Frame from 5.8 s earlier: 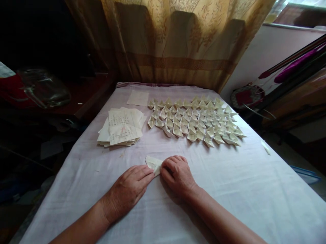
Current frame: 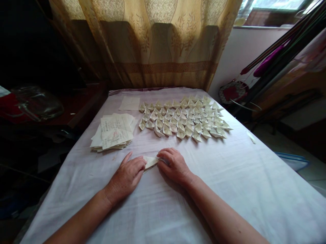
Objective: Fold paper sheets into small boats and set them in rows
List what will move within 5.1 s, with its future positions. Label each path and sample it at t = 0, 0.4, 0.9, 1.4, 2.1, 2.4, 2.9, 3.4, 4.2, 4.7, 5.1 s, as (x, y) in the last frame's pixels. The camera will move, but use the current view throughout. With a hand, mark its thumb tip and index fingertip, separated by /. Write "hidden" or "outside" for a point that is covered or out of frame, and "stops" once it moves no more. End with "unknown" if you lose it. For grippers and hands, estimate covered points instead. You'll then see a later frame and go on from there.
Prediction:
small folded cream paper sheet: (151, 162) (146, 167) (144, 168) (145, 168) (143, 168) (143, 168) (143, 167) (145, 169) (150, 158) (151, 158) (148, 167)
left hand: (140, 169)/(146, 170) (134, 172)/(139, 175) (139, 174)/(143, 168) (140, 168)/(141, 169) (136, 167)/(136, 167) (134, 168)/(136, 167) (140, 169)/(137, 170) (138, 167)/(141, 162) (146, 162)/(144, 161) (143, 160)/(149, 156) (139, 172)/(145, 168)
right hand: (160, 161)/(156, 157) (153, 169)/(150, 169) (153, 164)/(152, 167) (150, 171)/(150, 168) (150, 163)/(153, 167) (151, 164)/(151, 163) (146, 166)/(149, 165) (155, 164)/(154, 165) (153, 165)/(153, 156) (159, 155)/(155, 157) (155, 167)/(155, 169)

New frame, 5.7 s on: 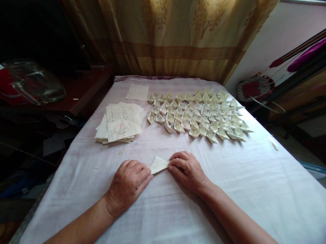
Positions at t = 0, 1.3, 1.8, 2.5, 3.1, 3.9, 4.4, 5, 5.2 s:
left hand: (151, 174)/(151, 175) (147, 169)/(150, 167) (148, 170)/(154, 168) (141, 180)/(149, 173) (151, 168)/(152, 163) (154, 166)/(155, 168) (149, 163)/(149, 164) (155, 166)/(153, 167) (153, 165)/(153, 168)
right hand: (169, 165)/(169, 168) (168, 162)/(167, 162) (160, 164)/(165, 164) (171, 161)/(172, 163) (170, 162)/(169, 161) (172, 165)/(168, 166) (172, 165)/(167, 164) (174, 164)/(171, 165) (174, 164)/(171, 165)

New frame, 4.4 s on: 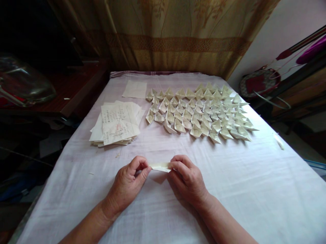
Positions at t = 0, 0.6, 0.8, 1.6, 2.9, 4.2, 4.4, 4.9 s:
left hand: (148, 168)/(147, 169) (154, 172)/(152, 172) (152, 170)/(152, 173) (148, 165)/(148, 167) (148, 173)/(148, 176) (152, 176)/(159, 175) (157, 176)/(159, 176) (151, 167)/(154, 158)
right hand: (172, 168)/(167, 169) (175, 168)/(171, 170) (174, 167)/(171, 169) (179, 162)/(173, 158) (170, 169)/(168, 170) (170, 169)/(169, 170) (170, 168)/(170, 171) (169, 166)/(168, 164)

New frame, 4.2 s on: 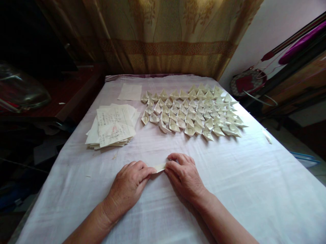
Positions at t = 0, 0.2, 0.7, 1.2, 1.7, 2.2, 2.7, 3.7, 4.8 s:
small folded cream paper sheet: (159, 167) (159, 167) (155, 166) (155, 165) (155, 166) (153, 169) (147, 174) (157, 165) (153, 161)
left hand: (148, 176)/(156, 174) (153, 175)/(156, 175) (147, 167)/(150, 158) (146, 174)/(149, 171) (146, 166)/(147, 166) (148, 164)/(145, 161) (142, 166)/(144, 157) (148, 173)/(148, 168) (143, 164)/(146, 159)
right hand: (166, 168)/(165, 169) (166, 167)/(166, 170) (165, 165)/(165, 163) (166, 169)/(163, 166) (165, 164)/(162, 166) (165, 167)/(162, 169) (163, 182)/(158, 179) (170, 168)/(167, 169) (165, 165)/(160, 164)

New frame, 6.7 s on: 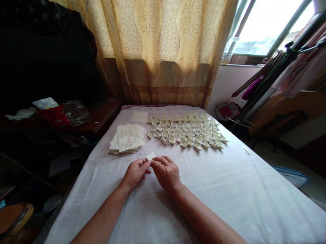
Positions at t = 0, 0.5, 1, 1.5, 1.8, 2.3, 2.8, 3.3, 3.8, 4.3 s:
small folded cream paper sheet: (151, 158) (152, 161) (156, 162) (155, 163) (155, 163) (156, 164) (153, 161) (153, 162) (154, 166) (153, 169)
left hand: (153, 161)/(153, 164) (156, 165)/(155, 162) (159, 169)/(157, 161) (160, 169)/(157, 164) (160, 169)/(157, 165) (160, 170)/(157, 167) (157, 165)/(154, 163) (157, 165)/(154, 165) (152, 162)/(149, 168) (155, 163)/(151, 169)
right hand: (153, 163)/(149, 163) (159, 159)/(158, 152) (156, 158)/(157, 162) (157, 158)/(158, 163) (158, 156)/(160, 164) (158, 156)/(160, 165) (155, 162)/(156, 167) (153, 164)/(153, 165) (155, 167)/(153, 166) (153, 170)/(154, 164)

